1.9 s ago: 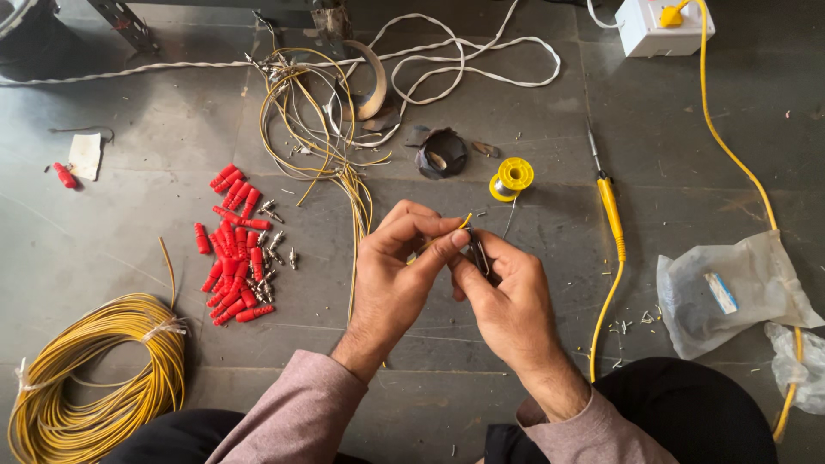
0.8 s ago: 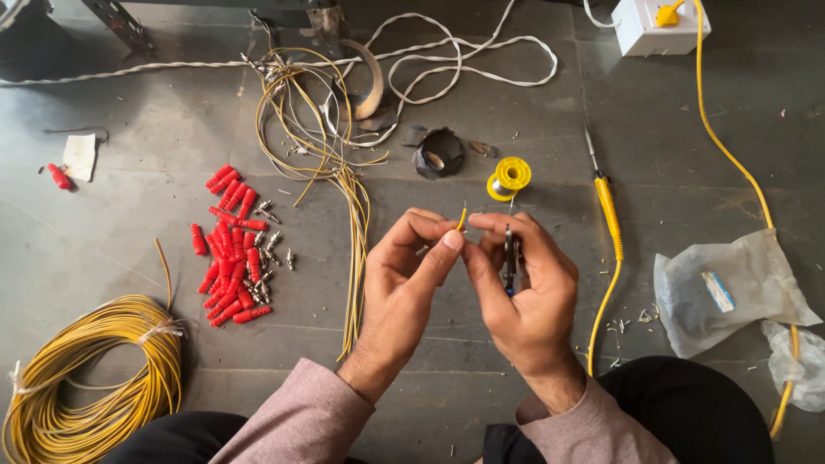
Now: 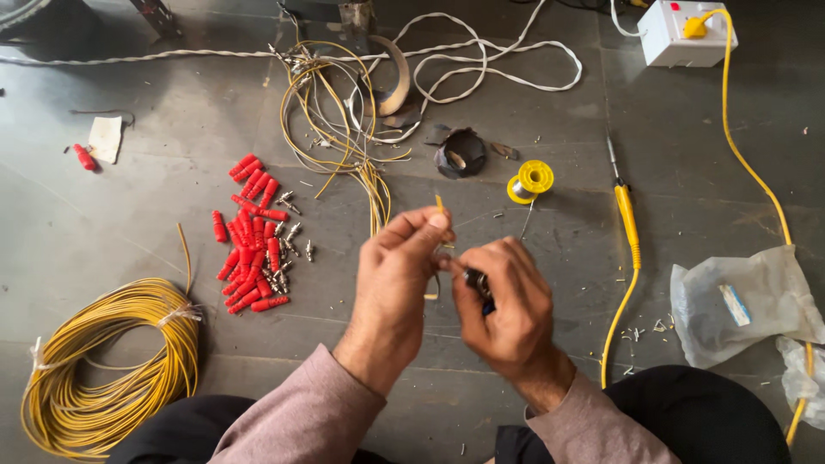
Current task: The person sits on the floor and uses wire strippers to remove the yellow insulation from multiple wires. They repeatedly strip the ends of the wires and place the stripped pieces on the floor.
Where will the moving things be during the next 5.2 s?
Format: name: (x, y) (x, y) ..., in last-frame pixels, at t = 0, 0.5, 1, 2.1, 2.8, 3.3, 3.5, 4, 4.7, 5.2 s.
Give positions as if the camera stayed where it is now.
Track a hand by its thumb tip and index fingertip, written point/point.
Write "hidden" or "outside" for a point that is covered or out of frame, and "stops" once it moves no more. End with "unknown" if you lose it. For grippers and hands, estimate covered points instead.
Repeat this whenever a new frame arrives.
blue-handled wire strippers: (481, 289) (557, 226) (572, 225) (471, 286) (508, 248) (521, 248) (524, 247) (504, 264) (490, 258) (489, 260)
short yellow and grey wire: (441, 255) (488, 267) (498, 351) stops
short yellow and grey wire: hidden hidden hidden (401, 228) (466, 213) (433, 193) (429, 201) (414, 193) (453, 193) (455, 198)
left hand: (440, 218)/(448, 219) (473, 272)/(475, 279) (385, 251)/(363, 244) (356, 159)/(356, 171) (471, 225)/(474, 225) (442, 193)/(449, 204) (439, 211)/(435, 218) (428, 206)/(420, 211) (458, 203)/(457, 205) (464, 206)/(462, 212)
right hand: (455, 262)/(464, 259) (519, 233)/(525, 234) (541, 227)/(543, 218) (441, 279)/(435, 280) (474, 237)/(474, 252) (523, 216)/(499, 226) (537, 207)/(496, 209) (476, 263)/(485, 222) (467, 268)/(466, 254) (467, 267)/(466, 253)

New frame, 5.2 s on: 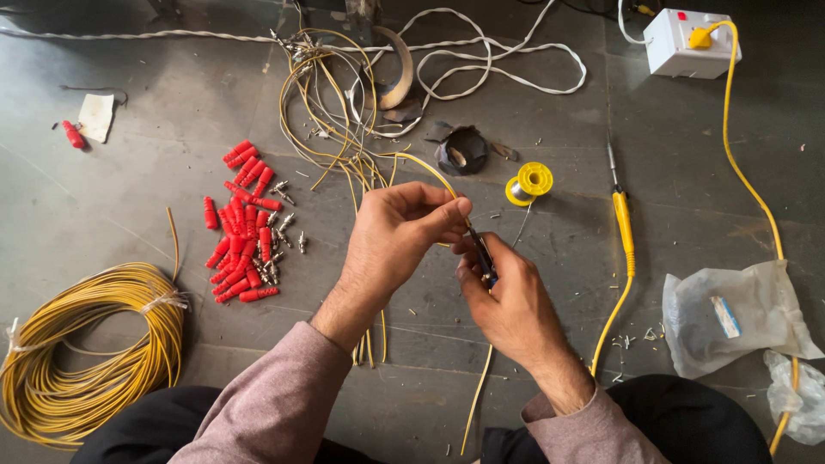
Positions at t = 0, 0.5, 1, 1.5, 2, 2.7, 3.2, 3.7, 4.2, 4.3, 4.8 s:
left hand: (463, 203)/(460, 210) (458, 198)/(459, 206) (466, 212)/(466, 222) (465, 215)/(461, 226) (464, 209)/(462, 226) (464, 209)/(462, 226) (466, 214)/(462, 231) (468, 216)/(464, 233) (464, 209)/(459, 221) (466, 208)/(461, 222) (468, 215)/(461, 228)
right hand: (463, 265)/(462, 252) (462, 270)/(461, 258) (451, 270)/(453, 250) (444, 274)/(450, 257) (451, 272)/(451, 258) stops

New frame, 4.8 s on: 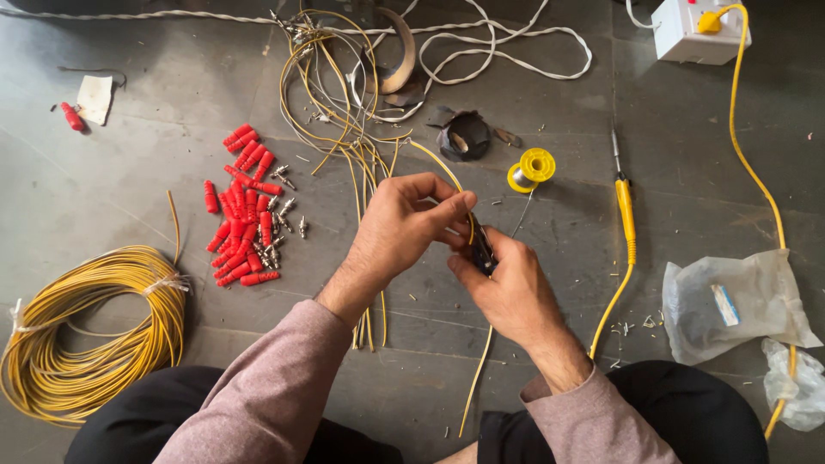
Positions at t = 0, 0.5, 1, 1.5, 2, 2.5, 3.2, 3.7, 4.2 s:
blue-handled wire strippers: (482, 253) (485, 252) (480, 254) (486, 249) (485, 252) (485, 253) (503, 238) (516, 228) (497, 237)
short yellow and grey wire: (460, 189) (462, 190) (462, 195) (464, 188) (462, 190) (465, 192) (471, 219) (451, 192) (465, 206)
left hand: (469, 200)/(463, 212) (470, 200)/(463, 215) (472, 206)/(462, 219) (461, 185)/(460, 201) (468, 196)/(460, 207) (471, 201)/(466, 211) (486, 236)/(473, 204) (457, 194)/(469, 188) (481, 209)/(484, 200)
right hand: (454, 261)/(460, 248) (456, 259)/(463, 246) (452, 262)/(459, 241) (455, 257)/(459, 240) (454, 262)/(460, 242) (453, 262)/(458, 234) (486, 243)/(494, 230) (492, 238)/(481, 218) (470, 251)/(467, 238)

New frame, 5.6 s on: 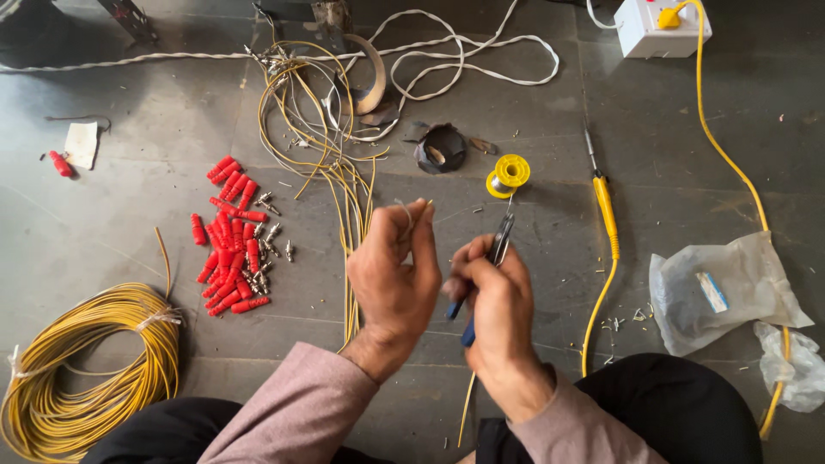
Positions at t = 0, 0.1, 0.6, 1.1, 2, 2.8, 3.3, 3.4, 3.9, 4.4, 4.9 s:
blue-handled wire strippers: (487, 271) (503, 258) (494, 276) (543, 220) (478, 240) (483, 240) (479, 245) (478, 246) (468, 250) (460, 275) (469, 251)
short yellow and grey wire: (412, 219) (419, 221) (444, 247) (464, 227) (437, 219) (441, 227) (439, 220) (438, 221) (432, 225) (407, 217) (431, 225)
left hand: (429, 211)/(416, 220) (436, 212)/(420, 226) (464, 248)/(464, 219) (454, 220)/(465, 227) (454, 221)/(456, 205) (464, 227)/(463, 210) (435, 209)/(440, 201) (434, 195)/(436, 189) (453, 221)/(447, 216) (423, 209)/(419, 210) (449, 221)/(444, 222)
right hand: (468, 259)/(472, 252) (475, 244)/(480, 238) (451, 249)/(463, 239) (502, 216)/(505, 206) (452, 244)/(449, 229) (459, 245)/(456, 233) (452, 240)/(442, 237) (452, 242)/(441, 237) (442, 242)/(431, 243) (445, 248)/(432, 241) (441, 240)/(434, 241)

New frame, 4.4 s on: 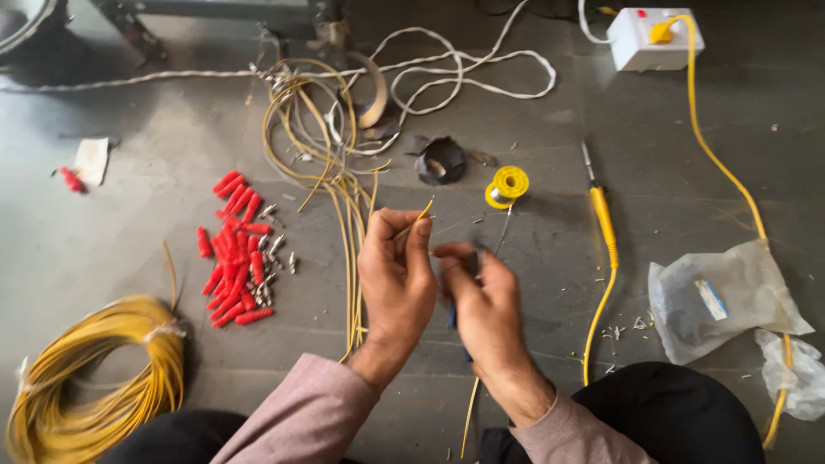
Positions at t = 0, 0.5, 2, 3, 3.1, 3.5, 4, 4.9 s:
blue-handled wire strippers: (462, 286) (469, 262) (454, 285) (508, 249) (505, 250) (485, 274) (444, 359) (465, 352)
short yellow and grey wire: (409, 229) (433, 236) (417, 252) (479, 279) (479, 280) (481, 272) stops
left hand: (424, 222)/(420, 222) (450, 233)/(445, 234) (397, 206)/(404, 210) (360, 262)/(349, 256) (361, 259)/(350, 253) (353, 253)/(349, 253) (365, 233)/(367, 238) (355, 244)/(373, 247)
right hand: (446, 259)/(433, 253) (442, 252)/(435, 253) (427, 288)/(421, 289) (498, 257)/(502, 253) (495, 259)/(498, 255) (478, 287)/(482, 281) (409, 356)/(404, 350) (442, 329)/(437, 341)

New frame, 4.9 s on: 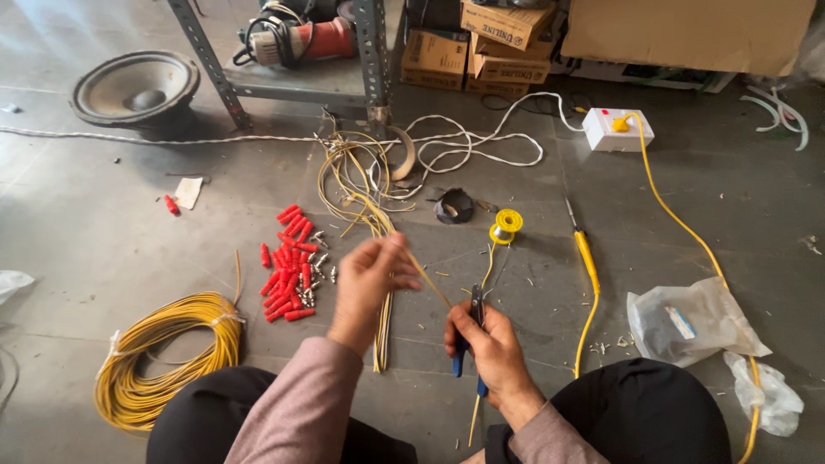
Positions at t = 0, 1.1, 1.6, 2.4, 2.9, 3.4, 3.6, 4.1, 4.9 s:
blue-handled wire strippers: (473, 330) (471, 317) (473, 321) (468, 323) (471, 320) (472, 320) (489, 311) (489, 319) (523, 314)
short yellow and grey wire: (412, 262) (444, 265) (447, 268) (444, 268) (444, 270) (443, 269) (436, 261) (447, 273) (473, 330)
left hand: (397, 239)/(408, 246) (457, 277)/(459, 274) (458, 282)/(462, 277) (453, 281)/(459, 284) (456, 282)/(460, 291) (455, 284)/(459, 293) (446, 267)/(455, 275) (466, 287)/(469, 305) (492, 292)/(492, 285)
right hand: (456, 309)/(451, 322) (448, 321)/(443, 305) (449, 322)/(445, 315) (447, 324)/(444, 325) (448, 326)/(444, 319) (452, 327)/(451, 320) (466, 307)/(468, 305) (474, 303)/(477, 297) (511, 294)/(507, 296)

